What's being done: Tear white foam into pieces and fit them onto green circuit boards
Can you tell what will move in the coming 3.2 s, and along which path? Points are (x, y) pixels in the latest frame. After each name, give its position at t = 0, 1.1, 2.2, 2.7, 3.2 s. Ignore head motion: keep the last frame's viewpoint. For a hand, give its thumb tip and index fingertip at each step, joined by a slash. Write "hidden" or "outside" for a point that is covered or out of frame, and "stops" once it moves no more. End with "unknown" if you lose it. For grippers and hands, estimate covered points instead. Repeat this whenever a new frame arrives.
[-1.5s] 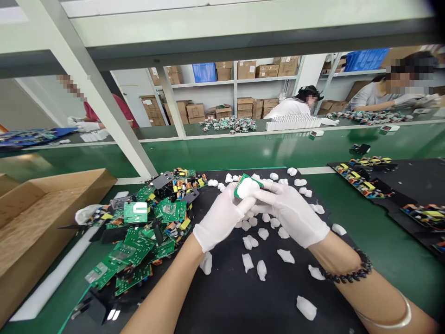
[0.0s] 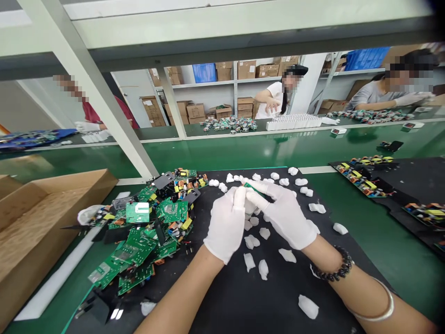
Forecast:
green circuit board with black plug: (249, 192) (250, 193) (249, 188) (230, 190) (248, 209)
flattened white foam pad: hidden hidden (250, 183) (230, 184) (246, 206)
left hand: (243, 189)/(246, 206) (247, 190)/(250, 202) (256, 203)/(245, 172) (224, 177)/(242, 176) (248, 178)/(262, 190)
right hand: (249, 192)/(243, 179) (253, 188)/(245, 181) (264, 178)/(250, 173) (259, 185)/(254, 180) (248, 196)/(239, 181)

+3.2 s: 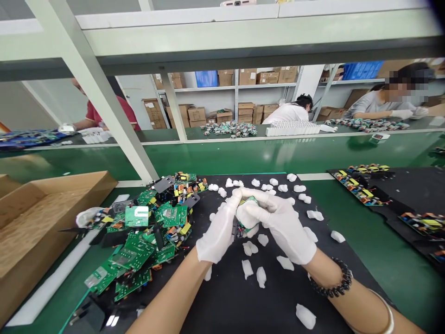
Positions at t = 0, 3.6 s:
left hand: (248, 186)/(262, 198) (244, 198)/(242, 193)
right hand: (248, 203)/(239, 188) (241, 216)/(236, 188)

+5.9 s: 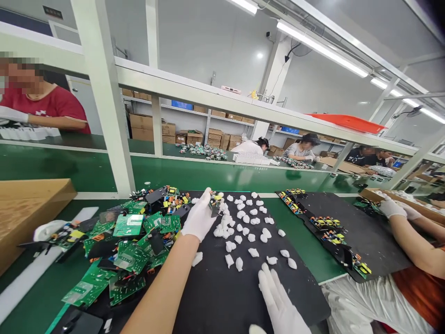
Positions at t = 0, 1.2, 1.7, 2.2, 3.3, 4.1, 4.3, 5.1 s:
green circuit board with black plug: (215, 202) (221, 205) (226, 205) (228, 208) (226, 216) (228, 212) (228, 210) (224, 208)
small white foam piece: hidden (235, 195) (231, 204) (232, 206) (228, 216) (230, 212) (229, 211) (225, 207)
left hand: (218, 205)/(212, 190) (224, 202)/(221, 191) (228, 207)/(225, 192) (229, 198)/(228, 192) (233, 202)/(235, 202) (236, 200)/(236, 198) (238, 201)/(236, 200) (231, 207)/(227, 196)
right hand: (251, 316)/(260, 270) (240, 198)/(239, 196) (233, 205)/(232, 201) (234, 205)/(236, 203) (229, 219)/(224, 198) (235, 206)/(226, 195) (235, 202)/(226, 195) (228, 209)/(227, 197)

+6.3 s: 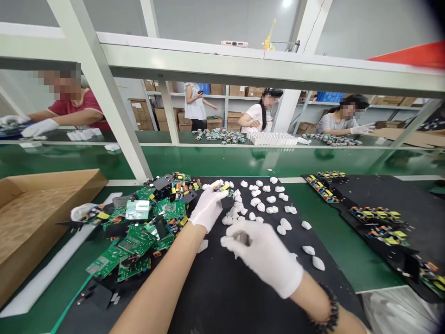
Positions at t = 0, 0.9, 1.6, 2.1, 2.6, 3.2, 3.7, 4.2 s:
green circuit board with black plug: (226, 194) (204, 187) (211, 194) (227, 198) (228, 199) (232, 202) stops
small white foam piece: (226, 241) hidden (229, 198) (241, 186) (234, 196) hidden hidden (235, 203)
left hand: (229, 190)/(224, 180) (199, 175)/(201, 172) (209, 180)/(212, 176) (230, 196)/(226, 182) (232, 207)/(229, 185) (242, 192)/(241, 191) (240, 190)/(239, 190) (240, 188)/(243, 189)
right hand: (227, 237)/(227, 239) (192, 313)/(198, 264) (234, 206)/(232, 199) (249, 183)/(244, 174) (240, 199)/(237, 193) (241, 207)/(237, 182) (238, 206)/(233, 185) (240, 198)/(231, 183)

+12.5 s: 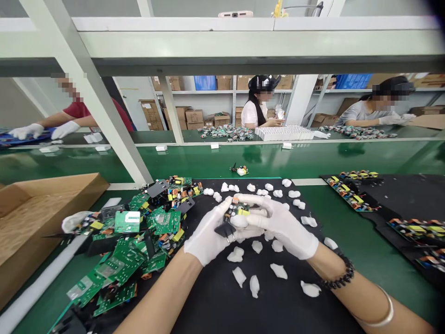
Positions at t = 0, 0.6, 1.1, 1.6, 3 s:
green circuit board with black plug: (235, 218) (238, 225) (245, 222) (245, 225) (258, 224)
small white foam piece: (239, 221) (243, 227) (249, 221) (250, 221) hidden
right hand: (244, 220)/(236, 200) (244, 220)/(239, 205) (243, 228)/(239, 194) (242, 232)/(240, 190) (252, 213)/(254, 235)

